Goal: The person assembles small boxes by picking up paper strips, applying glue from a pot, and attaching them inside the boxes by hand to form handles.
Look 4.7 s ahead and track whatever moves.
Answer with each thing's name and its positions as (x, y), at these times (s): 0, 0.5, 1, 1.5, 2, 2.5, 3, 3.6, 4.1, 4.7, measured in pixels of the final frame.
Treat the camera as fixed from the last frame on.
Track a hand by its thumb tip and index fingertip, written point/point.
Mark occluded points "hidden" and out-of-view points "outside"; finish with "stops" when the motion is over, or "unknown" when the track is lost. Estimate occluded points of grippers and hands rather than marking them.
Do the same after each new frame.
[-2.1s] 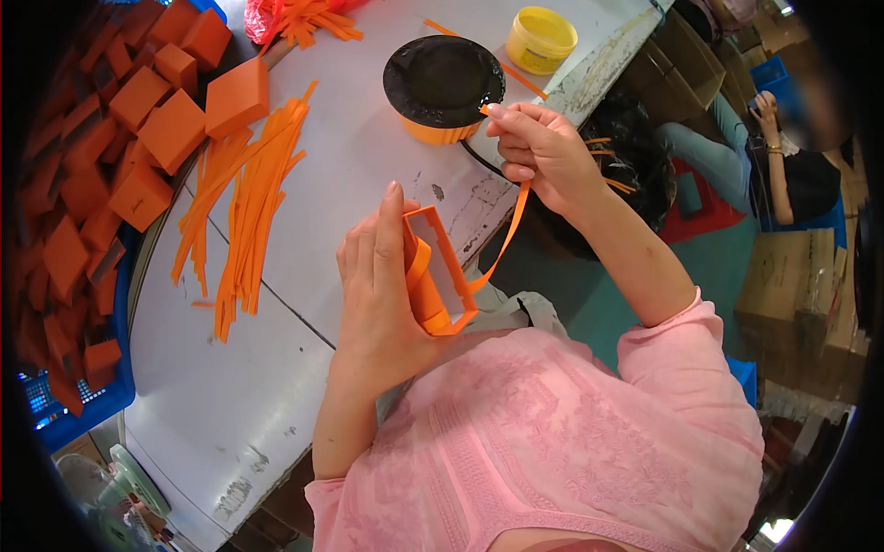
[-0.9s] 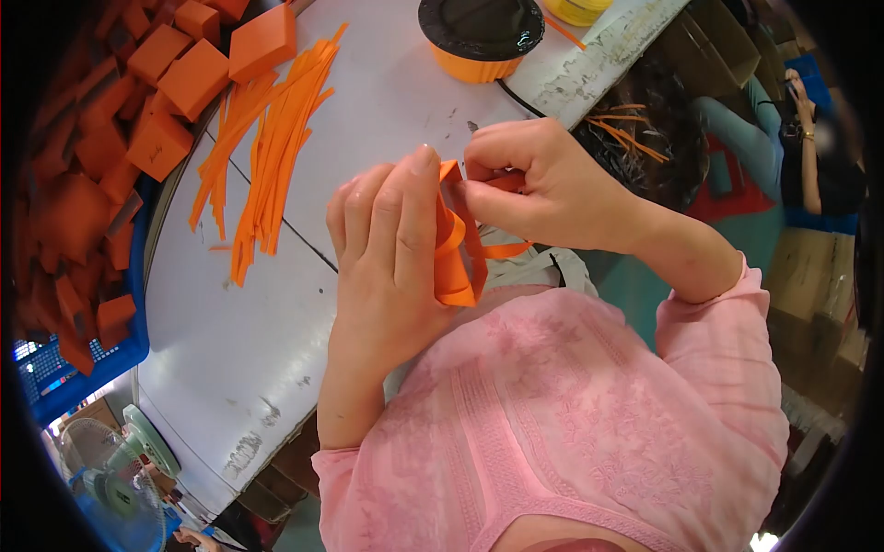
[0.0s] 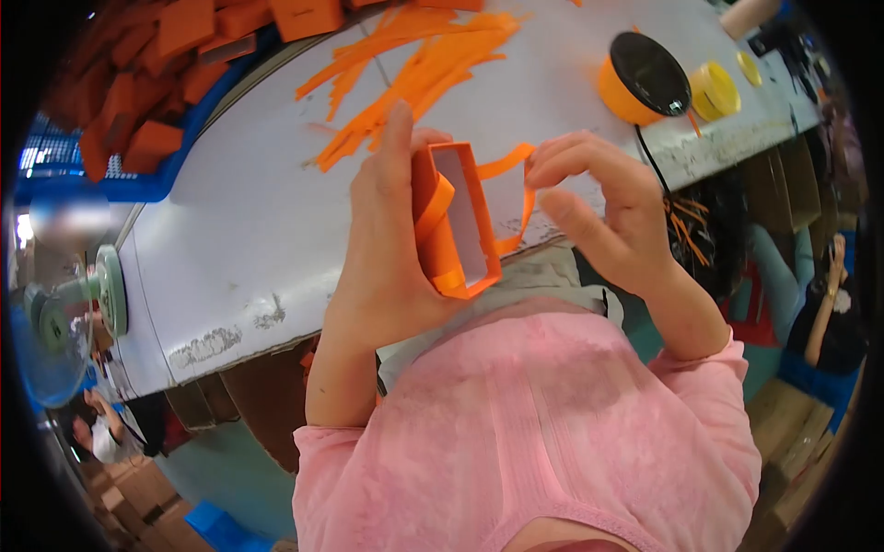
orange paper box: (454, 219) (253, 400) hidden hidden hidden hidden hidden hidden hidden hidden
orange paper box: outside outside outside (342, 211) (335, 258) (303, 299) (306, 334) (392, 283) (463, 236) (463, 231)
orange paper strip: (529, 190) (250, 336) hidden hidden hidden hidden hidden hidden hidden hidden
orange paper strip: hidden hidden hidden hidden hidden hidden (365, 250) (546, 156) (697, 190) (690, 186)
left hand: (490, 257)/(399, 97) (294, 410)/(202, 373) (269, 403)/(204, 388) (392, 270)/(333, 171) (410, 308)/(270, 233) (353, 351)/(275, 254) (302, 343)/(317, 220) (420, 387)/(381, 187) (524, 345)/(452, 151) (506, 314)/(448, 157)
right hand: (533, 198)/(545, 187) (418, 37)/(446, 47) (456, 2)/outside (368, 282)/(354, 136) (333, 275)/(351, 231) (310, 125)/(320, 111) (316, 190)/(328, 191) (558, 167)/(546, 171) (705, 125)/(703, 141) (687, 113)/(698, 134)

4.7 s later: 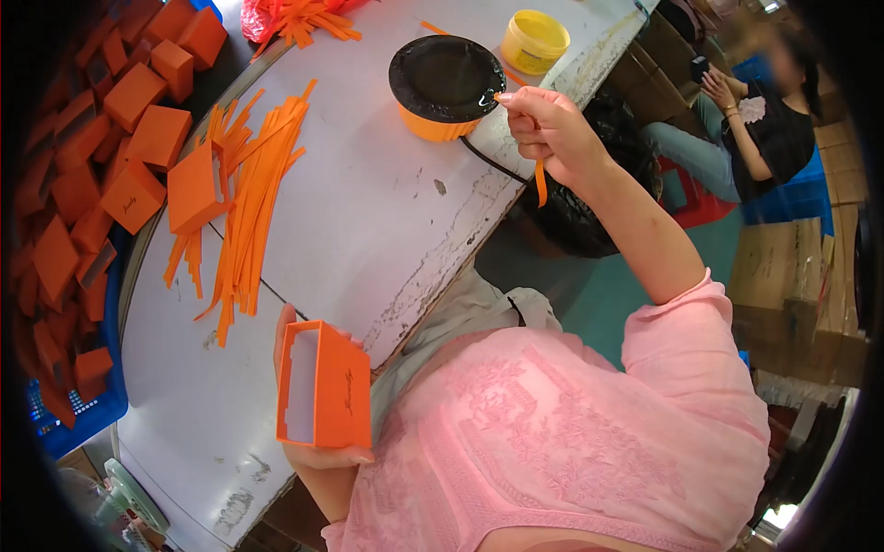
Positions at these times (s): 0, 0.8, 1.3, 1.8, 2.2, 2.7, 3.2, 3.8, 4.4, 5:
orange paper box: (323, 386) (345, 345) (348, 359) (317, 357) (392, 299) (457, 260) (452, 263) (420, 290) (418, 316) (322, 298)
orange paper strip: (540, 172) (424, 338) (417, 342) (426, 295) (490, 229) (534, 207) (521, 207) (510, 290) (482, 314) (287, 408)
left hand: (374, 458)/(290, 307) (377, 353)/(267, 304) (368, 359)/(289, 323) (360, 373)/(251, 308) (429, 330)/(338, 235) (473, 302)/(422, 185) (463, 302)/(414, 184) (456, 320)/(360, 207) (406, 324)/(388, 251) (340, 516)/(165, 377)
right hand: (501, 97)/(524, 111) (393, 358)/(418, 348) (398, 358)/(395, 341) (496, 225)/(503, 236) (539, 111)/(528, 114) (511, 102)/(514, 111) (492, 103)/(523, 120) (451, 253)/(471, 259) (426, 278)/(430, 274) (381, 293)/(379, 295)

